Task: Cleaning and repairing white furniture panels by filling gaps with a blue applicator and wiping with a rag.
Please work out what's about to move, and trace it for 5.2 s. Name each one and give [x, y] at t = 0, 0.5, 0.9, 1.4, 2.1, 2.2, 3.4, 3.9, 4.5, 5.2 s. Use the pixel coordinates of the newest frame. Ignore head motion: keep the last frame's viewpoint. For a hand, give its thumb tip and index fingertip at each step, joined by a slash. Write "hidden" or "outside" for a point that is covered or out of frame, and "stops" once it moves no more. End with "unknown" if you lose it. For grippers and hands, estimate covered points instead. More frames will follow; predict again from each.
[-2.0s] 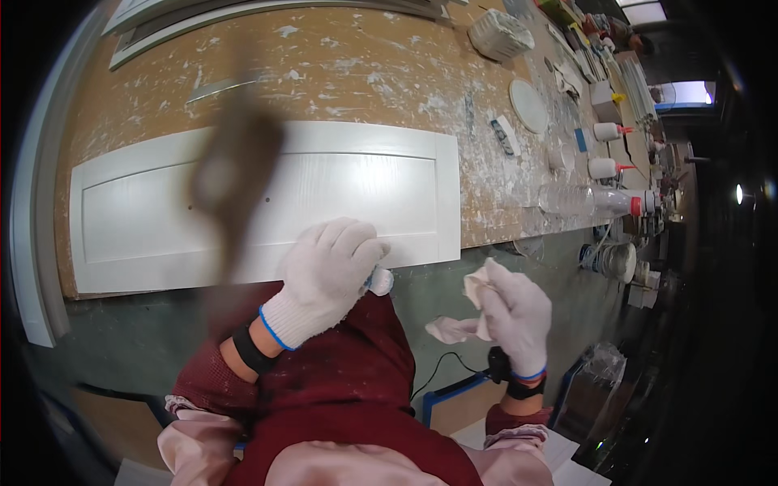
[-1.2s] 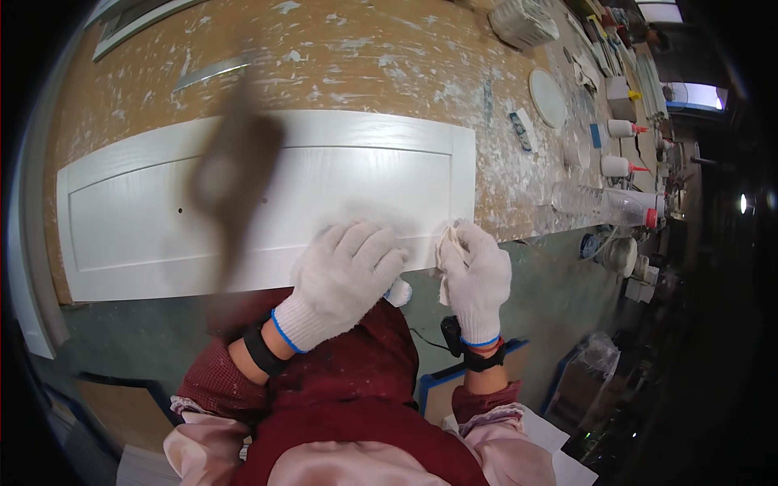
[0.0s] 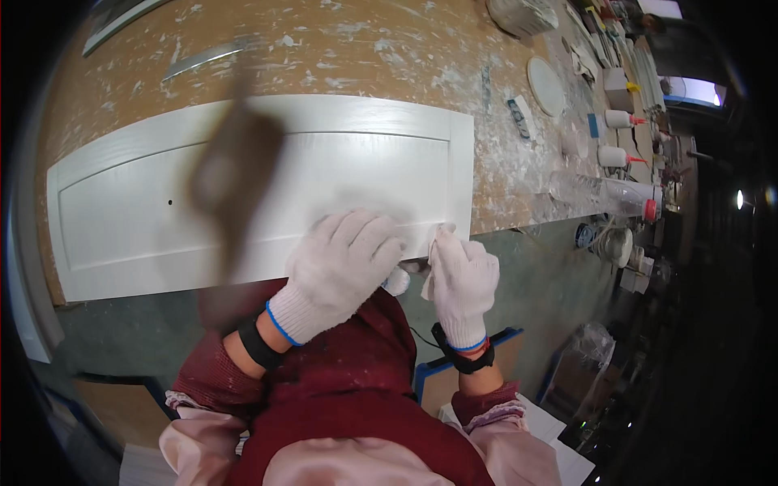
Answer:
right hand: [433, 251]/[443, 224] [432, 248]/[442, 224] [434, 243]/[441, 219] [433, 244]/[438, 223] [431, 241]/[439, 223] [438, 260]/[446, 244] [447, 256]/[455, 238] [446, 235]/[450, 213] [444, 242]/[446, 218] [446, 224]/[446, 204]

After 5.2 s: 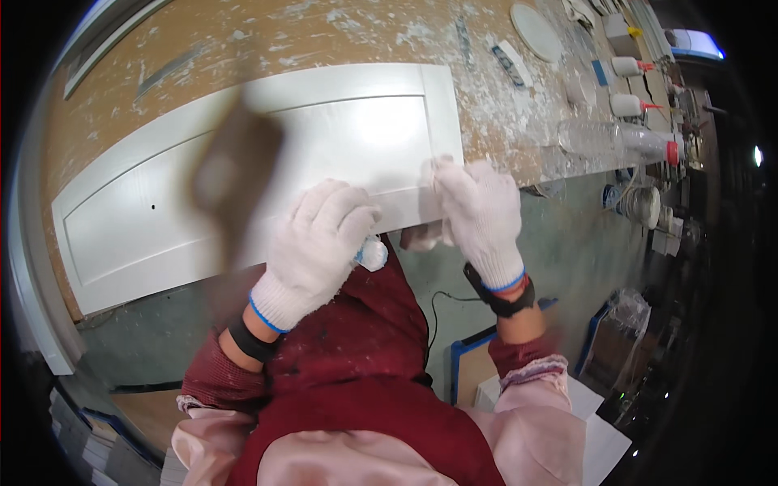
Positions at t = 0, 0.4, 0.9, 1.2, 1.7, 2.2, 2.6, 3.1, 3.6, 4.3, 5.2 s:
long white cabinet panel: [267, 182] [267, 182] [267, 182] [267, 182] [267, 182] [267, 182] [267, 182] [267, 182] [267, 182] [237, 179] [222, 183]
off-white rag: [433, 219] [449, 230] [433, 224] [428, 231] [419, 223] [418, 229] [417, 223] [420, 255] [451, 255] [394, 229] [395, 240]
blue filler applicator: [370, 254] [365, 251] [366, 253] [368, 254] [369, 252] [368, 254] [367, 250] [367, 252] [358, 249] [240, 271] [258, 270]
left hand: [359, 237]/[370, 217] [356, 236]/[367, 214] [355, 235]/[365, 216] [362, 237]/[366, 215] [358, 235]/[369, 216] [362, 238]/[368, 217] [356, 234]/[367, 213] [362, 234]/[363, 215] [356, 233]/[363, 213] [262, 260]/[241, 237] [272, 254]/[247, 239]
right hand: [441, 189]/[436, 166] [459, 210]/[459, 187] [432, 219]/[431, 197] [431, 215]/[429, 199] [428, 213]/[419, 194] [421, 220]/[422, 201] [420, 212]/[419, 190] [421, 242]/[419, 233] [458, 234]/[464, 210] [399, 223]/[401, 211] [399, 207]/[399, 184]

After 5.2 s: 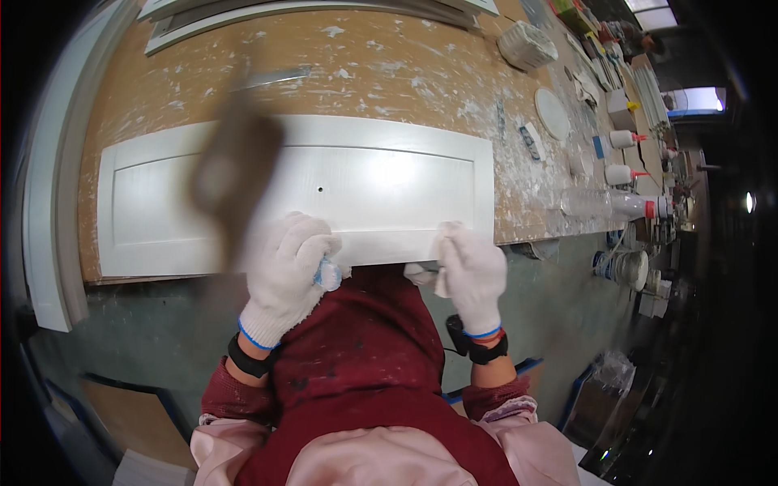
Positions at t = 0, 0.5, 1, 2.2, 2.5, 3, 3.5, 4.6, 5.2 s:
long white cabinet panel: [292, 194] [281, 184] [281, 184] [307, 195] [311, 203] [304, 221] [280, 223] [262, 247] [259, 254]
off-white rag: [434, 272] [524, 264] [445, 57] stops
blue filler applicator: [326, 275] [246, 301] [276, 307] [133, 317] [147, 323] [166, 347] [148, 330] [164, 184] [143, 198]
left hand: [337, 265]/[328, 244] [280, 288]/[256, 272] [316, 320]/[286, 297] [146, 297]/[149, 303] [169, 308]/[162, 322] [186, 335]/[177, 343] [155, 316]/[161, 321] [174, 305]/[183, 290] [179, 295]/[189, 275]
right hand: [443, 244]/[444, 226] [552, 234]/[557, 220] [486, 101]/[503, 42] [407, 225]/[378, 246] [410, 238]/[386, 249] [421, 256]/[389, 255] [326, 322]/[300, 294] [171, 191]/[154, 173] [149, 205]/[129, 195]

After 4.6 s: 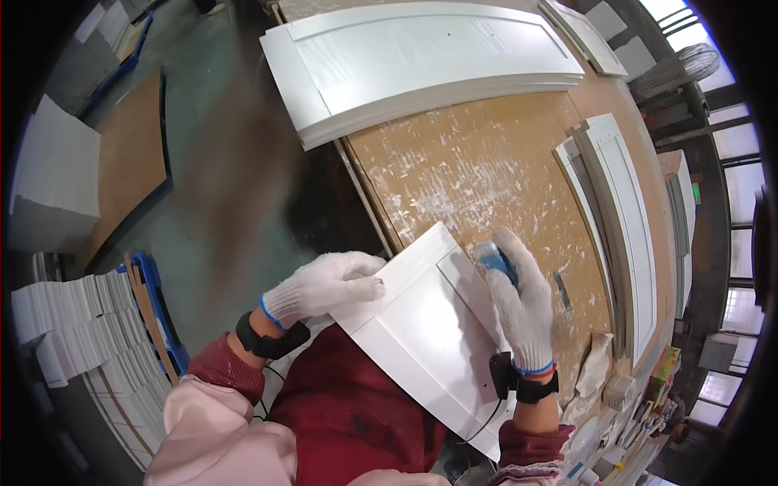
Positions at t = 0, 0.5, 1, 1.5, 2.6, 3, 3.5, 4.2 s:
long white cabinet panel: [452, 346] [443, 334] [445, 332] [443, 334] [494, 345] [495, 363] [477, 358] [455, 331]
off-white rag: [592, 374] [592, 374] [592, 374] [592, 374] [592, 374] [592, 374] [583, 352] [469, 243]
blue filler applicator: [492, 260] [467, 229] [463, 223] [458, 220] [419, 310] [397, 337] [311, 252] [363, 265]
left hand: [377, 289]/[377, 279] [392, 294]/[391, 280] [394, 295]/[393, 277] [396, 296]/[392, 277] [417, 332]/[430, 307] [400, 351]/[413, 338] [338, 263]/[339, 254] [385, 288]/[378, 272]
right hand: [492, 272]/[495, 241] [463, 238]/[463, 207] [457, 234]/[453, 203] [452, 229]/[447, 202] [420, 324]/[442, 258] [417, 364]/[450, 304] [586, 339]/[599, 335] [463, 261]/[459, 244]

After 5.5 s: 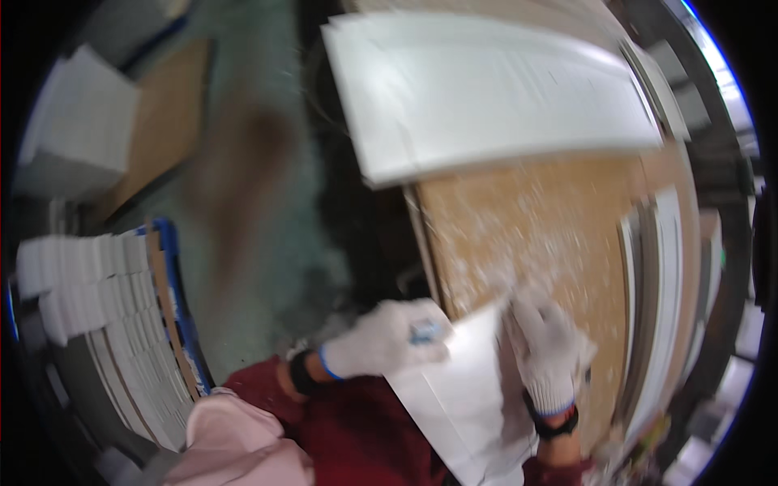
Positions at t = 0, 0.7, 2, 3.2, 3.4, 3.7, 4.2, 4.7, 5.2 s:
long white cabinet panel: [477, 407] [476, 383] [483, 405] [481, 431] [516, 408] [487, 412] [485, 404] stops
off-white rag: [525, 318] [524, 318] [525, 314] [599, 329] stops
blue filler applicator: [423, 332] [440, 326] [415, 330] [407, 335] [433, 363] [529, 333] [528, 297] stops
left hand: [441, 356]/[434, 338] [451, 354]/[443, 335] [438, 355]/[426, 339] [443, 362]/[437, 327] [454, 399]/[450, 351] [431, 375]/[432, 319] [428, 362]/[424, 330] stops
right hand: [517, 326]/[513, 305] [516, 307]/[521, 298] [511, 302]/[518, 300] [484, 361]/[516, 305] [436, 388]/[445, 325] [516, 346]/[527, 312] [525, 306]/[534, 275] stops

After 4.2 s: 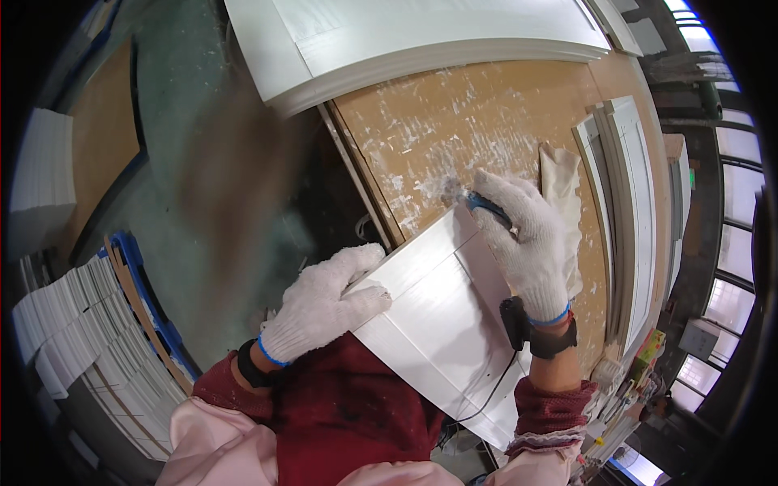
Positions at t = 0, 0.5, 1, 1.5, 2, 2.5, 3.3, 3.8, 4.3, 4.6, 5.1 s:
long white cabinet panel: [459, 334] [460, 334] [460, 334] [457, 334] [459, 336] [458, 342] [475, 408] [598, 273] outside outside [592, 28]
blue filler applicator: [480, 203] [483, 198] [481, 202] [492, 202] [486, 208] [533, 231] [441, 451] [562, 390] [509, 391] [510, 398] [616, 351]
left hand: [382, 297]/[373, 263] [383, 299]/[376, 261] [384, 299]/[378, 261] [382, 298]/[375, 260] [381, 295]/[376, 257] [394, 276]/[398, 272] [285, 276]/[325, 254] [209, 272]/[238, 212] outside outside [601, 184]/[579, 137]
right hand: [478, 214]/[481, 177] [478, 210]/[478, 174] [479, 215]/[480, 178] [490, 215]/[492, 181] [486, 217]/[487, 184] [529, 242]/[529, 214] [445, 458]/[449, 432] [556, 401]/[567, 362] [503, 397]/[503, 371] [501, 403]/[516, 382] [613, 346]/[617, 345]

